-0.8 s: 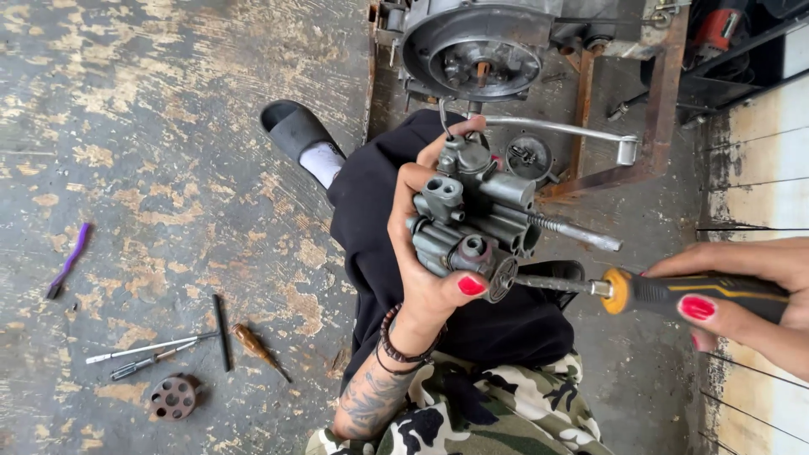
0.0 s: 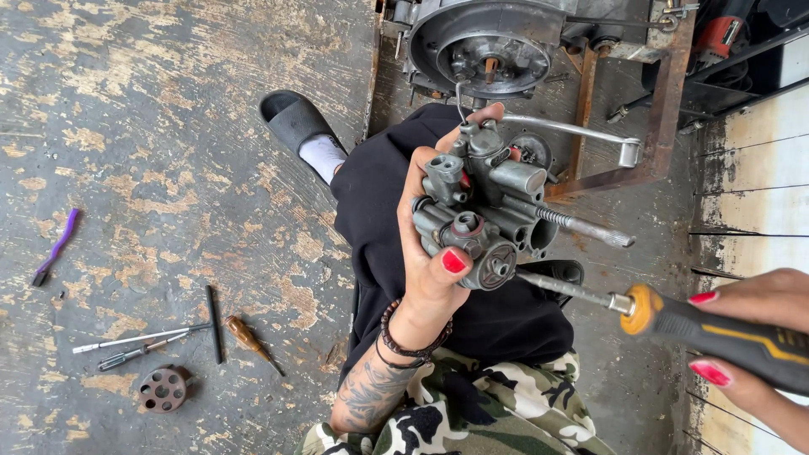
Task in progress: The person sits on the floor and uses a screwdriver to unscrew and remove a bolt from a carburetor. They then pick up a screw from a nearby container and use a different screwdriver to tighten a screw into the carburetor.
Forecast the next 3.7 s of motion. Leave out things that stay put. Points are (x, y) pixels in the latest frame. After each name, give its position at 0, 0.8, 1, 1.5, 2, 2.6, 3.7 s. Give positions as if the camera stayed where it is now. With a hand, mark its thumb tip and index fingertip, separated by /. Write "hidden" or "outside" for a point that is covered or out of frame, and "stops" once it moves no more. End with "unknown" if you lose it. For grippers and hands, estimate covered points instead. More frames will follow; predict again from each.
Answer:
grey metal carburetor: (483, 209) (493, 216) (489, 216) (498, 215) (505, 210) (513, 207) (495, 205)
black and yellow screwdriver: (683, 324) (697, 324) (696, 323) (701, 322) (703, 309) (700, 304) (692, 298)
left hand: (460, 260)/(463, 184) (503, 281)/(480, 186) (504, 280)/(479, 194) (530, 286)/(501, 195) (553, 277)/(511, 192) (566, 271)/(517, 194) (463, 246)/(479, 182)
right hand: (702, 365)/(696, 299) (718, 358)/(706, 292) (718, 361)/(708, 294) (714, 357)/(712, 293) (717, 339)/(703, 282) (709, 326)/(696, 274) (725, 293)/(677, 285)

